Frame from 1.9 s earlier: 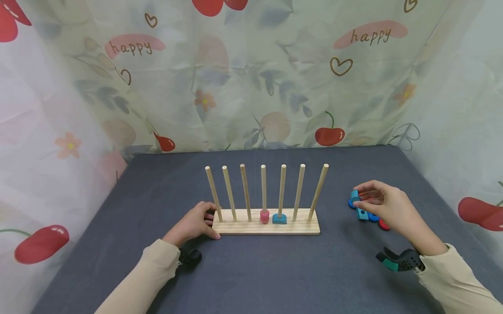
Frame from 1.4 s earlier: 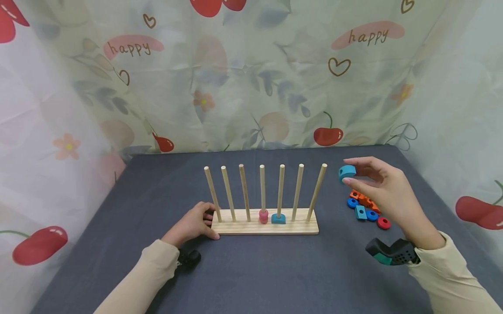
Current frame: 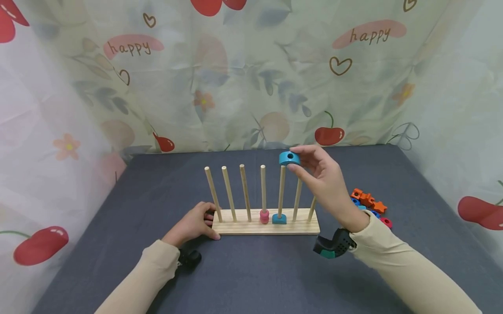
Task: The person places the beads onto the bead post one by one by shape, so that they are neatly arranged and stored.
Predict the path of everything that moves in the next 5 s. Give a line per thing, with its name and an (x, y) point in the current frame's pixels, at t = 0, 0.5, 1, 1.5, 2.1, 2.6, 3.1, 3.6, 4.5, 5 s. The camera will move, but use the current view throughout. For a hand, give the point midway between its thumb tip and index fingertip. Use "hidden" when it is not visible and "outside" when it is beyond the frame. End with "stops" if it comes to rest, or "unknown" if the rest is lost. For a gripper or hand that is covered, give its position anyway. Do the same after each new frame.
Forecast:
light blue semicircle bead: (289, 159) (283, 166) (282, 180) (280, 204) (279, 215) stops
right hand: (289, 159) (284, 166) (282, 179) (280, 202) (280, 212) (279, 212) (280, 211) (293, 222) (358, 200) (355, 208)

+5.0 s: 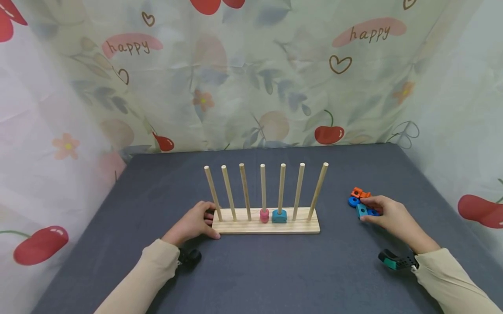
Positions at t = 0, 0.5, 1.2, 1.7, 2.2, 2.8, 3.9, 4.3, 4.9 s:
light blue semicircle bead: (362, 211) (362, 211) (354, 186) (350, 170) (343, 157) (325, 146) (283, 162) (282, 166) (281, 183)
right hand: (355, 207) (354, 208) (349, 186) (345, 170) (341, 159) (324, 144) (282, 162) (282, 165) (281, 181)

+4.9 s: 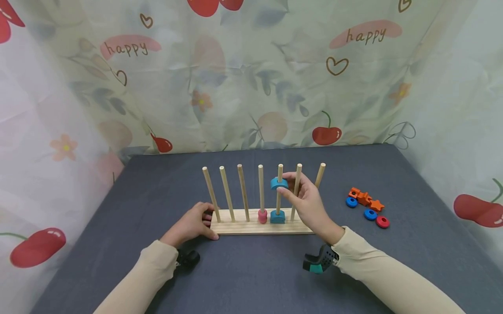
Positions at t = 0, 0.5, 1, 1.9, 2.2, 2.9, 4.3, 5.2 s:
light blue semicircle bead: (279, 183) (278, 201) (277, 209) stops
right hand: (279, 182) (278, 199) (277, 206) (277, 209) (277, 209) (282, 210) (365, 204) (372, 217)

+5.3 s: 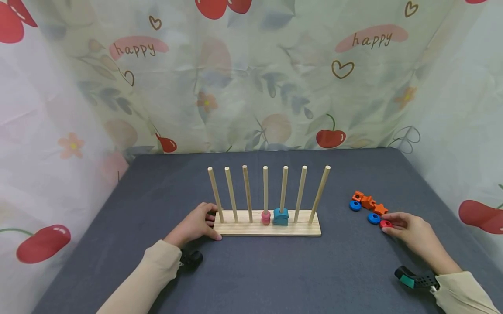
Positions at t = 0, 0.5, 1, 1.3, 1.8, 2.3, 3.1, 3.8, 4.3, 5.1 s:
red round bead: (386, 224) (388, 212) (374, 194) (364, 181) (347, 164) (332, 159) (306, 166) (302, 183) (297, 211) (296, 219)
right hand: (376, 221) (376, 209) (364, 192) (357, 181) (344, 165) (328, 160) (303, 167) (299, 184) (295, 210) (295, 218)

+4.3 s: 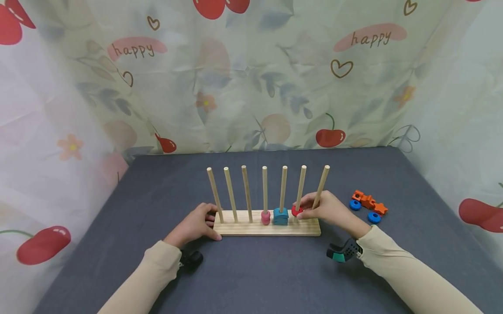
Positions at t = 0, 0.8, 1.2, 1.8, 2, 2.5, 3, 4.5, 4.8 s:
blue round bead: (374, 217) (374, 217) (374, 217) (374, 217) (374, 217) (374, 217) (374, 217) (356, 185) (349, 170)
right hand: (295, 210) (295, 218) (294, 218) (310, 209) (324, 203) (361, 201) (370, 214) (348, 183) (343, 169)

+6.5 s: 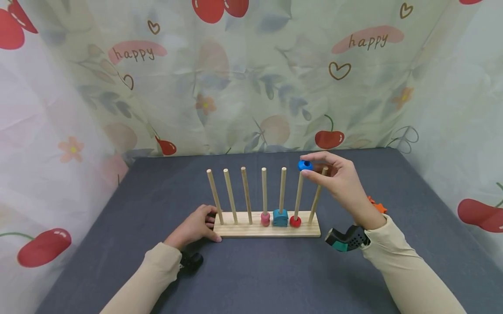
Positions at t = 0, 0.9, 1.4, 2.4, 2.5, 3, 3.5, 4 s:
blue round bead: (306, 166) (299, 191) (297, 207) (295, 216) stops
right hand: (300, 166) (295, 190) (292, 207) (291, 215) (291, 215) (296, 213) (327, 200) (345, 200)

